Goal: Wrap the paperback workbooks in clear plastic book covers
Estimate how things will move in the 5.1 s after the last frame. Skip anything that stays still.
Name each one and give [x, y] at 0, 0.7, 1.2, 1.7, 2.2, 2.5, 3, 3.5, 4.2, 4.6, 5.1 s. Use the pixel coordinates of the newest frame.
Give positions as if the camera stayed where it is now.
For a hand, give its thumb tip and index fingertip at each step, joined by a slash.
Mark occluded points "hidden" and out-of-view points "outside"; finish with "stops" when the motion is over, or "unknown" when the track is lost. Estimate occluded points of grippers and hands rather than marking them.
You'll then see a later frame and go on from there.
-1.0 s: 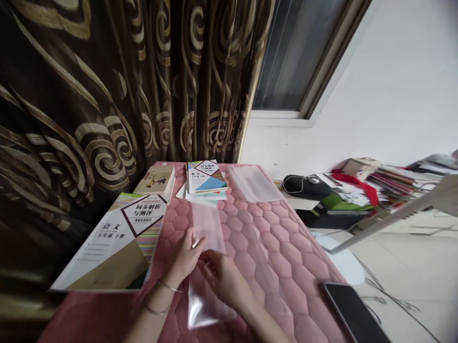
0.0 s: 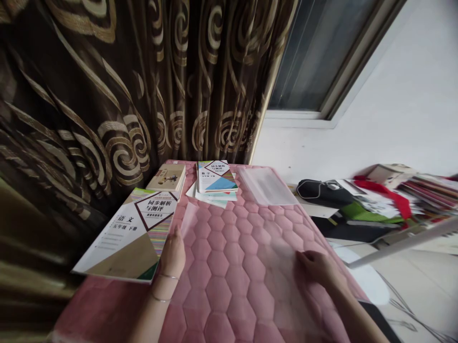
clear plastic book cover: [242, 267] [247, 256] [234, 242] [231, 238] [233, 241] [214, 247] stops
white and blue math workbook: [217, 176] [217, 176] [214, 174] [214, 174] [213, 174] [225, 219] [242, 252] [240, 255] [276, 261] [272, 259] [273, 258]
left hand: [175, 240]/[179, 224] [230, 271]/[235, 249] [227, 270]/[233, 245] [228, 271]/[233, 246] [230, 268]/[232, 244] [228, 265]/[230, 245] [218, 255]/[225, 254] [212, 243]/[212, 247] [241, 254]/[237, 251] [237, 262]/[234, 240] [238, 261]/[234, 240]
right hand: [299, 250]/[302, 263] [294, 239]/[296, 243] [223, 190]/[222, 190] [214, 189]/[213, 187] [217, 189]/[213, 188] [239, 251]/[225, 243] [262, 252]/[258, 245] [259, 233]/[261, 242] [294, 239]/[296, 248] [289, 239]/[291, 246] [291, 237]/[289, 245]

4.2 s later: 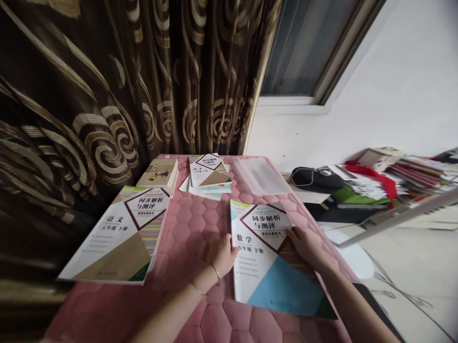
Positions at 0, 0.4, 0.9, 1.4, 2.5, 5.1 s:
left hand: [236, 247]/[233, 244] [232, 255]/[229, 234] [234, 254]/[229, 233] unknown

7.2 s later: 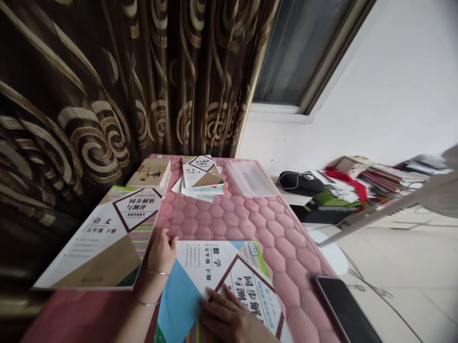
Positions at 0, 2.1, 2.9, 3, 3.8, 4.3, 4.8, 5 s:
clear plastic book cover: [215, 224] [214, 215] [213, 211] [213, 211] [211, 214] stops
white and blue math workbook: [217, 288] [218, 273] [215, 266] [215, 266] [212, 271] stops
left hand: [174, 236]/[169, 231] [174, 222]/[176, 221] [172, 230]/[172, 220] [171, 230]/[172, 221] [177, 226]/[174, 219] [177, 228]/[176, 220] [173, 230]/[175, 225] [173, 229]/[175, 225]
right hand: [217, 338]/[200, 320] [194, 255]/[192, 236] [196, 238]/[195, 228] [195, 237]/[193, 228] [192, 249]/[189, 238] [188, 258]/[187, 237] [205, 247]/[202, 235] [242, 233]/[243, 225]

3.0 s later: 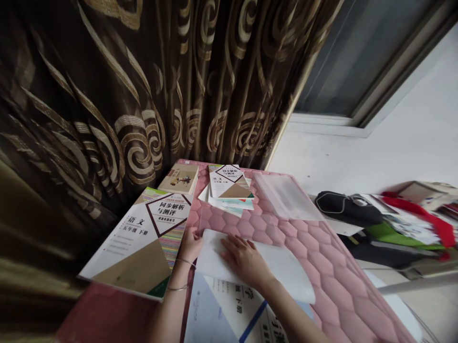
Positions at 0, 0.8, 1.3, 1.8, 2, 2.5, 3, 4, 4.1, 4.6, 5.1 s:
left hand: [197, 239]/[199, 230] [203, 236]/[201, 227] [204, 239]/[203, 230] [199, 240]/[201, 234] [199, 239]/[201, 234] [198, 238]/[200, 234] [198, 237]/[200, 234] [199, 235]/[198, 232] [199, 235]/[198, 234] [197, 238]/[197, 235] [201, 230]/[201, 231]
right hand: [224, 254]/[222, 242] [223, 267]/[217, 253] [217, 276]/[215, 251] [236, 267]/[232, 252] [281, 260]/[280, 250] [290, 255]/[292, 260] [287, 253]/[290, 265] [284, 251]/[290, 260] [285, 251]/[290, 260] [279, 250]/[285, 258] [288, 243]/[297, 254]

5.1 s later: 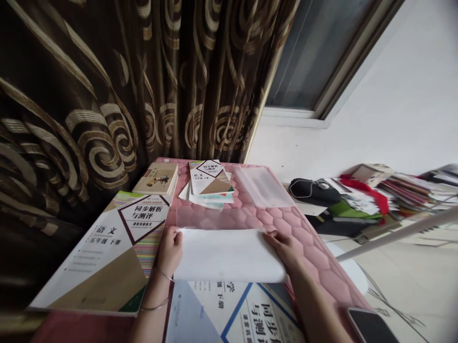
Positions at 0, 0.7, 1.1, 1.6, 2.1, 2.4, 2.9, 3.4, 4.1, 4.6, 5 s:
clear plastic book cover: [220, 219] [220, 228] [222, 223] [228, 217] [227, 230] [226, 232] [229, 233] [231, 234] [232, 235] [230, 228] [232, 225]
white and blue math workbook: [229, 289] [228, 293] [230, 292] [231, 291] [234, 297] [230, 296] [232, 297] [233, 297] [231, 297] [231, 294] [233, 290]
left hand: [179, 232]/[179, 233] [179, 241]/[179, 239] [182, 233]/[181, 232] [184, 234]/[181, 230] [186, 242]/[186, 232] [214, 239]/[219, 235] [223, 242]/[221, 233] [222, 236]/[225, 232] [223, 236]/[226, 232] [224, 235]/[225, 237] [204, 228]/[206, 226]
right hand: [262, 233]/[271, 241] [261, 244]/[268, 248] [265, 238]/[266, 237] [269, 238]/[273, 245] unknown

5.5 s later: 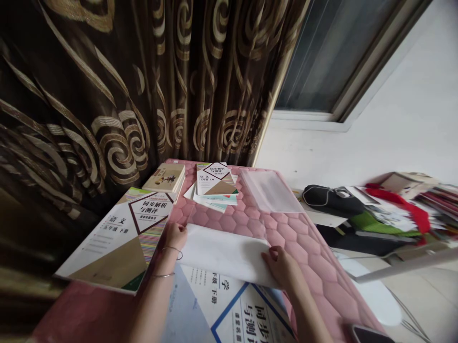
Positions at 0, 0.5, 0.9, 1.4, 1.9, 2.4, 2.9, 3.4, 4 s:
clear plastic book cover: [229, 222] [228, 223] [228, 223] [227, 222] [224, 222] [222, 220] [226, 218] [226, 219] [231, 207]
white and blue math workbook: [226, 286] [226, 286] [227, 285] [228, 284] [227, 283] [226, 281] [227, 280] [226, 280] [227, 273]
left hand: [185, 230]/[187, 233] [184, 230]/[184, 231] [183, 236]/[180, 246] [182, 236]/[180, 247] [180, 239]/[179, 247] [180, 237]/[178, 247] [182, 234]/[179, 244] [182, 235]/[181, 238] [183, 221]/[182, 223]
right hand: [266, 252]/[268, 251] [266, 250]/[268, 253] [265, 251]/[270, 256] [268, 245]/[273, 259] [265, 245]/[269, 258] [262, 244]/[265, 254] [265, 238]/[267, 246] [264, 241]/[267, 250] [273, 239]/[273, 243]

